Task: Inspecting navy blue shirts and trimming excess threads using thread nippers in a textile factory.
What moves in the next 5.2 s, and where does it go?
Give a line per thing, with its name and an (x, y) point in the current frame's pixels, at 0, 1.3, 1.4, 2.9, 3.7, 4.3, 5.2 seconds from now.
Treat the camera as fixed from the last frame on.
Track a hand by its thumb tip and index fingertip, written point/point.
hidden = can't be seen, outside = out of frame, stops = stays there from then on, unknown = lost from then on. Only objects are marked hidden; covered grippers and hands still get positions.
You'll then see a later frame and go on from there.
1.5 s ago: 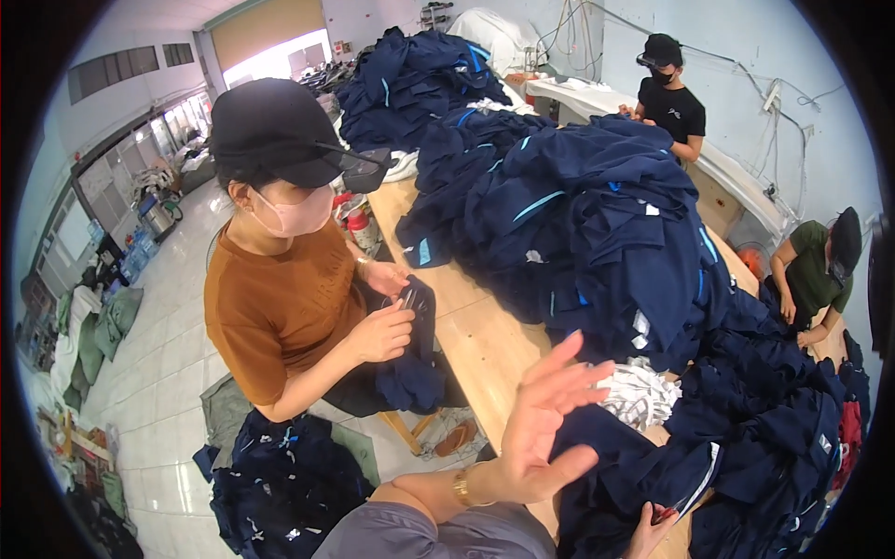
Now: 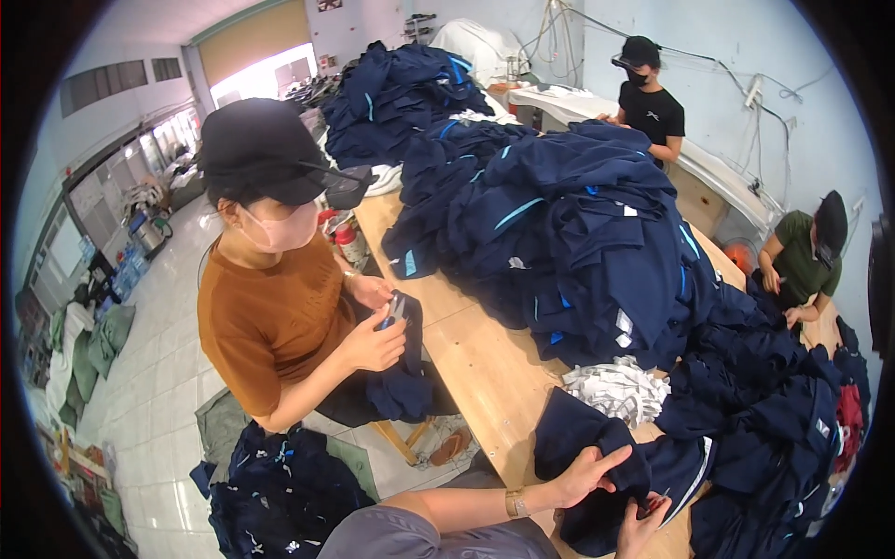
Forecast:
navy shirt with white stripe: (615, 468) (654, 459) (654, 459) (654, 459) (633, 466) (618, 469) (618, 467)
red-handled thread nippers: (650, 504) (650, 480) (647, 478) (638, 476) (625, 520) (657, 520) (642, 504)
left hand: (628, 453)/(632, 466) (606, 453)/(617, 465) (606, 455)/(617, 468) (614, 454)/(620, 464) (622, 450)/(620, 457) (602, 460)/(605, 465) (620, 485)/(625, 489)
right hand: (629, 499)/(647, 498) (628, 475)/(642, 484) (625, 474)/(640, 482) (623, 467)/(634, 475) (606, 511)/(621, 519) (651, 506)/(654, 521) (627, 492)/(639, 500)

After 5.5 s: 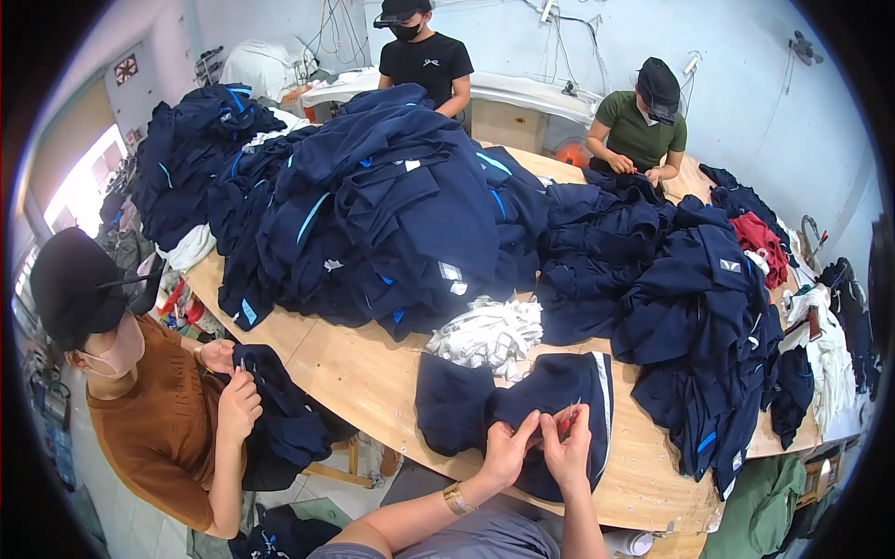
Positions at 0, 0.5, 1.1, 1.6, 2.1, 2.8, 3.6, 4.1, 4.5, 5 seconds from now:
red-handled thread nippers: (566, 422) (558, 432) (560, 416) (580, 434) (574, 422) (571, 417) (589, 413) (635, 447) (626, 449) (628, 452)
left hand: (535, 416)/(542, 419) (533, 412)/(534, 421) (517, 412)/(516, 446) (513, 402)/(526, 409) (518, 410)/(527, 411) (523, 412)/(523, 417) (538, 406)/(539, 393) (463, 427)/(449, 431) (442, 446)/(418, 431) (436, 476)/(420, 455)
right hand: (546, 417)/(563, 422) (539, 423)/(556, 428) (539, 418)/(556, 421) (560, 426)/(575, 434) (546, 427)/(559, 428) (540, 419)/(543, 424) (578, 406)/(579, 419) (627, 443)/(641, 447) (626, 466)/(640, 459) (613, 494)/(636, 486)

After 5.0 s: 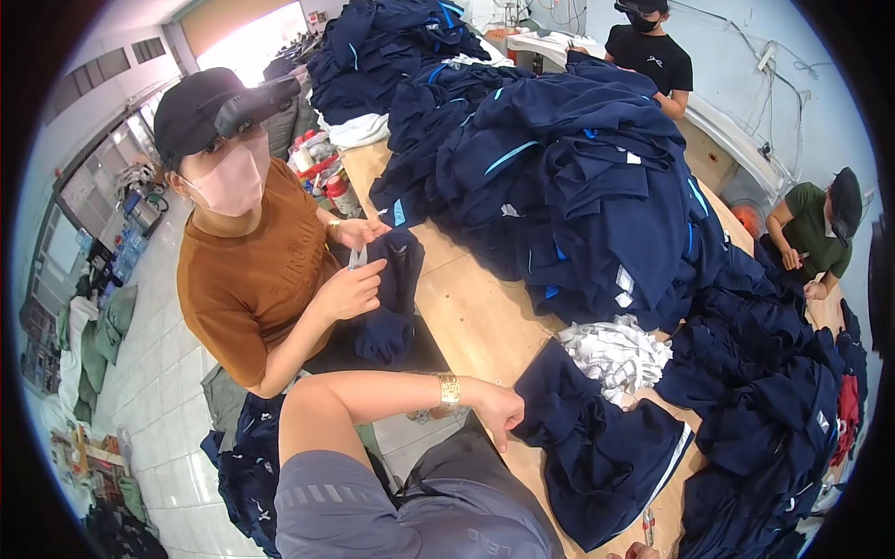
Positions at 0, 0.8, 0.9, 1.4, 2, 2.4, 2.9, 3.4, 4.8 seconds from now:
red-handled thread nippers: (649, 527) (649, 527) (649, 527) (649, 527) (649, 527) (650, 522) (647, 522) hidden (657, 465)
left hand: (497, 453)/(495, 427) (501, 473)/(502, 446) (500, 480)/(502, 453) (492, 487)/(502, 464) (530, 540)/(540, 518) (554, 495)/(550, 488) (581, 410)/(583, 419) (614, 392)/(604, 406) (622, 435)/(625, 450)
right hand: (610, 556)/outside (603, 556)/outside (600, 556)/outside outside (652, 522)/(653, 530) (654, 527)/(657, 532) (639, 521)/(651, 520) (681, 506)/(673, 498) (636, 443)/(631, 458)

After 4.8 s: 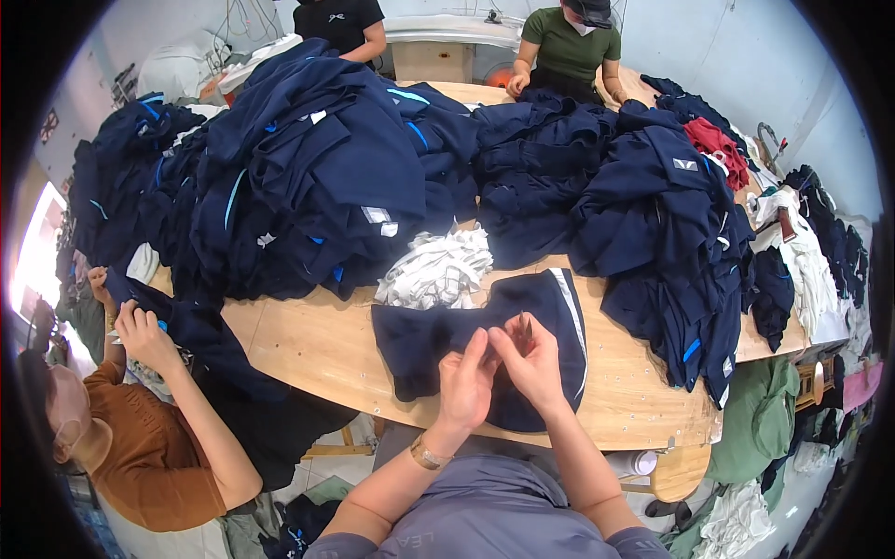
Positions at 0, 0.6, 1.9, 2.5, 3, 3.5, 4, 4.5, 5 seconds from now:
red-handled thread nippers: (523, 334) (554, 326) (516, 323) (513, 326) (508, 335) (512, 329) (513, 329) (527, 342) (492, 410)
left hand: (478, 334)/(492, 344) (461, 323)/(476, 329) (486, 332)/(485, 329) (458, 330)/(475, 326) (459, 336)/(484, 327) (474, 347)/(486, 356) (478, 348)/(486, 358) (475, 347)/(479, 369) (454, 327)/(477, 334)
right hand: (498, 330)/(509, 343) (549, 319)/(528, 321) (499, 321)/(494, 306) (506, 342)/(521, 308) (502, 350)/(517, 311) (505, 346)/(523, 308) (514, 344)/(523, 319) (494, 340)/(514, 328) (483, 401)/(481, 385)

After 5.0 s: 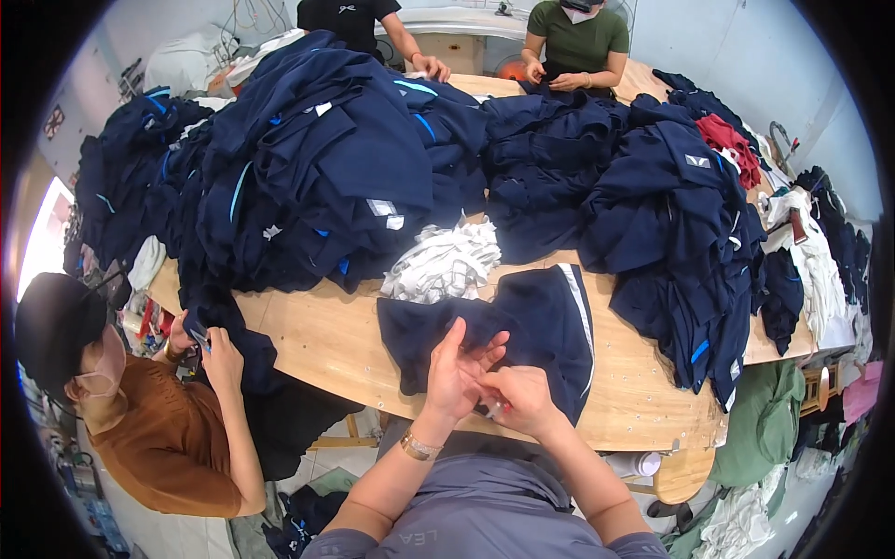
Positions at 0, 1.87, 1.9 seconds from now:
red-handled thread nippers: (495, 408) (505, 342) (505, 342)
right hand: (486, 397)/(485, 381) (500, 354)/(516, 336) (500, 355)/(516, 337)

